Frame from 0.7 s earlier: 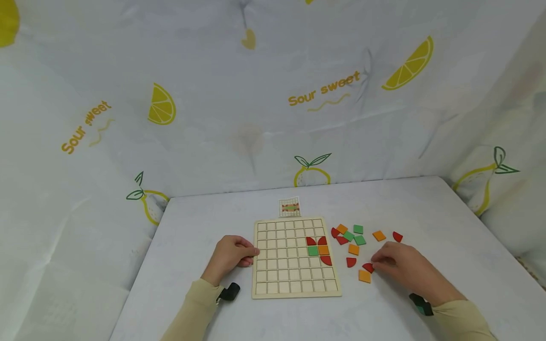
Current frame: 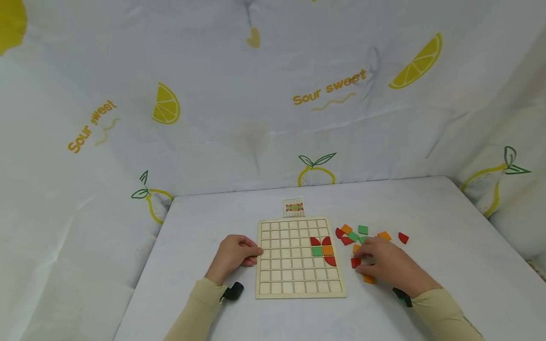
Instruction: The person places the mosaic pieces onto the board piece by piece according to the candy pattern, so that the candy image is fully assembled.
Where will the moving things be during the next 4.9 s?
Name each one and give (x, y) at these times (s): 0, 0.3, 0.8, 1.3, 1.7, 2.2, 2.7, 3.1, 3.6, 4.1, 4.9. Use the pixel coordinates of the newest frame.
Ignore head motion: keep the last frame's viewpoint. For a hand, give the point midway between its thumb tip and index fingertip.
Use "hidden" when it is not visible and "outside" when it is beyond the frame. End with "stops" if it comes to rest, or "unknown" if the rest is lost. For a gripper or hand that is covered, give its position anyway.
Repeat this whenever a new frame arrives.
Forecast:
red quarter-circle tile: (355, 263) (353, 262) (329, 258) (318, 262) stops
green square tile: (363, 229) (363, 229) (363, 229) (363, 229) (363, 229) (363, 229) (363, 229) (363, 229) (363, 229) (363, 229) (350, 232)
right hand: (362, 270) (357, 269) (333, 264) (324, 267) (325, 267) (326, 263) (361, 233) (370, 232) (372, 232) (374, 233) (358, 234)

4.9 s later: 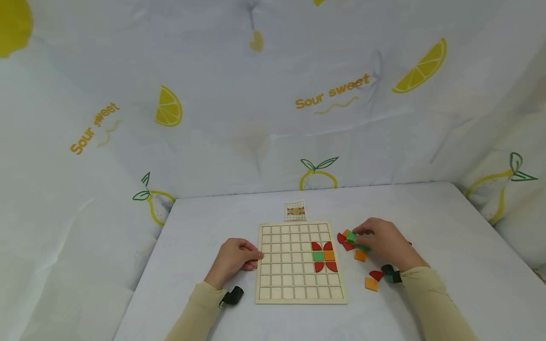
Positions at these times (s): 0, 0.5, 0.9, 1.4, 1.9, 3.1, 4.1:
green square tile: (352, 237) (317, 246) (309, 253) stops
right hand: (360, 239) (328, 249) (318, 257) (317, 259) (316, 259) (375, 245) (377, 249)

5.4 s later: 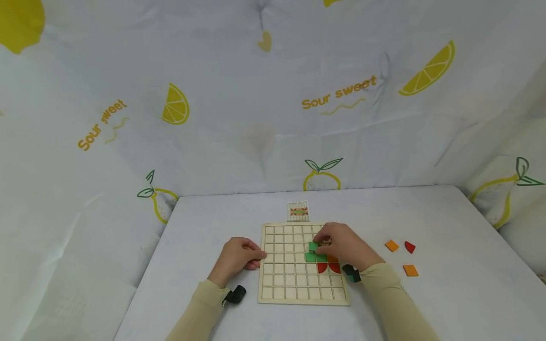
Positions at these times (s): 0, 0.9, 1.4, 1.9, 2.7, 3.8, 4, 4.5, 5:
green square tile: (313, 246) (299, 257) stops
green square tile: (358, 243) (358, 243) (358, 243) (358, 243) (357, 242) (361, 242) (362, 242) (353, 242) (320, 240)
right hand: (322, 250) (308, 260) (308, 259) (342, 246) (367, 247) (372, 247) (373, 247) (363, 246) (328, 243)

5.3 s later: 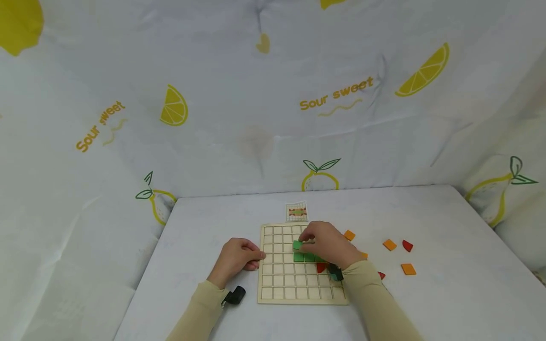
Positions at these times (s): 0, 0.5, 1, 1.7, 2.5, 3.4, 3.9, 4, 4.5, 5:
green square tile: (298, 245) (288, 255) stops
orange square tile: (390, 244) (390, 244) (390, 244) (390, 244) (390, 244) (390, 244) (390, 244) (390, 243) (389, 243) (373, 243)
right hand: (306, 249) (296, 258) (296, 259) (296, 260) (297, 256) (369, 244) (399, 246) (399, 247) (396, 248) (378, 246)

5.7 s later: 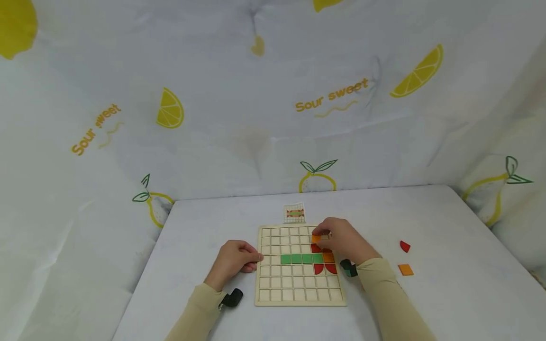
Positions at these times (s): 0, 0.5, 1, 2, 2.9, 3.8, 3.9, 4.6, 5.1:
orange square tile: (316, 239) (306, 245) stops
orange square tile: (406, 270) (406, 270) (406, 270) hidden (405, 269) (361, 255) (352, 254) (313, 261) (308, 268)
right hand: (322, 241) (313, 248) (311, 248) (365, 257) (412, 270) (365, 260) (355, 259) (317, 266) (311, 271)

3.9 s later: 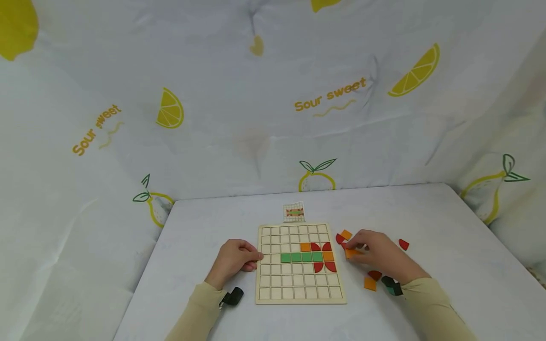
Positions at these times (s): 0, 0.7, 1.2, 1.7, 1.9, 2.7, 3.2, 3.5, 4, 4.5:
orange square tile: (351, 252) (312, 260) (308, 266) stops
right hand: (355, 257) (316, 264) (311, 269) (311, 271) (312, 270) (329, 247) (351, 236) (353, 237) stops

